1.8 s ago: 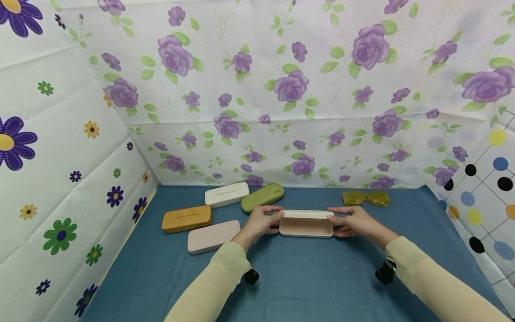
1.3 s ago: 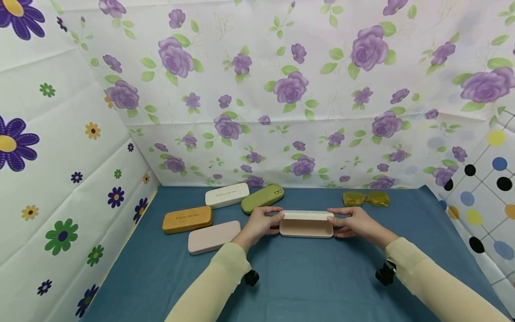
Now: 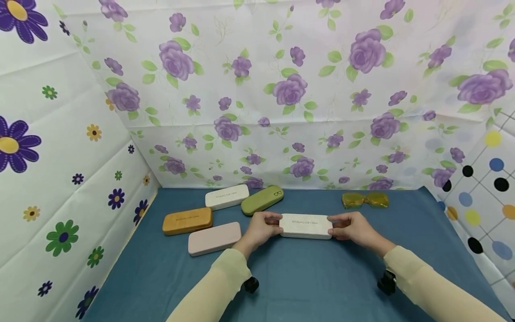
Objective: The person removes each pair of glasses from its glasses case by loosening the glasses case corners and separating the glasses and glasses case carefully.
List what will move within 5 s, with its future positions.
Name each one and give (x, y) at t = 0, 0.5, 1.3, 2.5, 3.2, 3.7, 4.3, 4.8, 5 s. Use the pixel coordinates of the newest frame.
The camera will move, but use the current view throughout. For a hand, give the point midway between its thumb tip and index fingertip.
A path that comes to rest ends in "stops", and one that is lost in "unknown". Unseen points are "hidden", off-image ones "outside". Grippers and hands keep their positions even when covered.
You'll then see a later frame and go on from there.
white glasses case: (306, 225) (305, 225) (307, 222) (313, 196) (312, 197) (310, 197) (315, 197) stops
left hand: (279, 221) (280, 222) (282, 221) (288, 198) (289, 199) (277, 194) (252, 198) (248, 205) (248, 205)
right hand: (323, 223) (323, 225) (322, 222) (326, 196) (324, 200) (314, 190) (275, 191) (271, 193) (272, 194)

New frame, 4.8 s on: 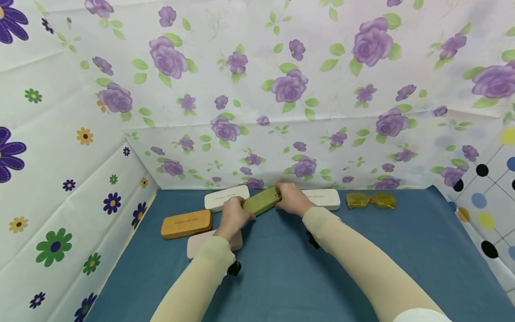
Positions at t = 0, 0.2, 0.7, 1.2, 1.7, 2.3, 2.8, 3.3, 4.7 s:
green glasses case: (262, 201) (261, 202) (262, 202) (265, 195) (280, 199) (302, 222) (305, 232) stops
left hand: (248, 207) (249, 207) (249, 208) (248, 202) (260, 203) (279, 221) (283, 230) stops
right hand: (271, 194) (273, 196) (274, 198) (276, 186) (295, 195) (317, 220) (320, 230) stops

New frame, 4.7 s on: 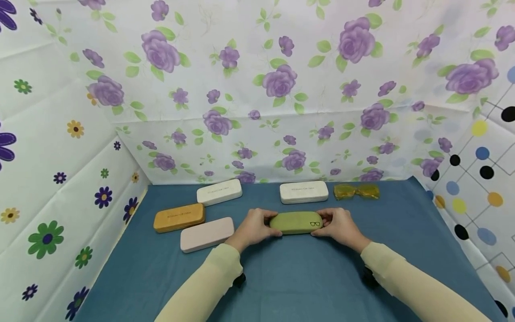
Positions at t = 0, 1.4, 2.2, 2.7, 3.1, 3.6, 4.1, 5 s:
left hand: (278, 221) (277, 217) (275, 211) (275, 209) (275, 208) (273, 210) (273, 219) (272, 224)

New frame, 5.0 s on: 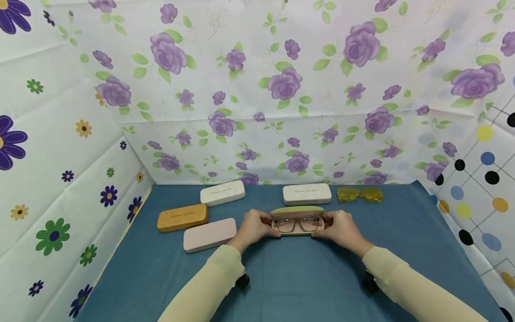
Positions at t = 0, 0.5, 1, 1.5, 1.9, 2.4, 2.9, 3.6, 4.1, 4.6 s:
right hand: (312, 229) (306, 224) (300, 222) (295, 220) (293, 221) (293, 220) (293, 220) stops

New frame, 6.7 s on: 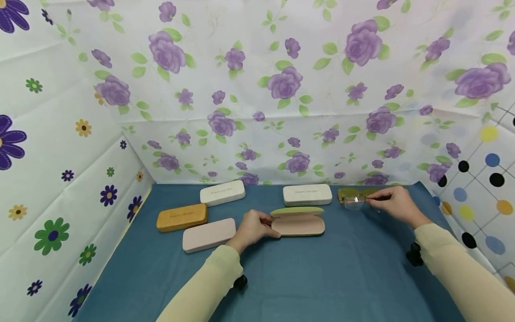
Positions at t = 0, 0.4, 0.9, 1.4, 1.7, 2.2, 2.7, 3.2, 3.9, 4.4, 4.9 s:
right hand: (361, 199) (359, 202) (359, 204) (359, 204) (358, 205) (359, 205) (357, 199) (330, 205) (322, 205) (316, 208) (314, 210)

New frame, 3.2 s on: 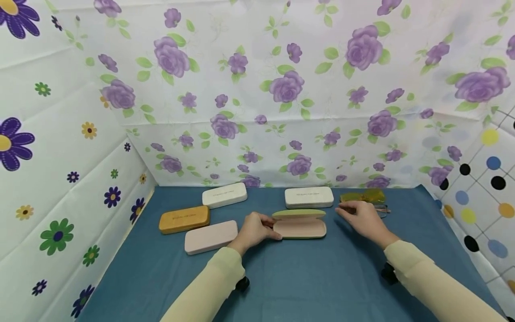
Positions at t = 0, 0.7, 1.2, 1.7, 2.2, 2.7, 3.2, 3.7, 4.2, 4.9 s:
left hand: (276, 228) (276, 228) (276, 228) (276, 227) (277, 209) (277, 207) (277, 210) stops
right hand: (332, 207) (323, 207) (317, 210) stops

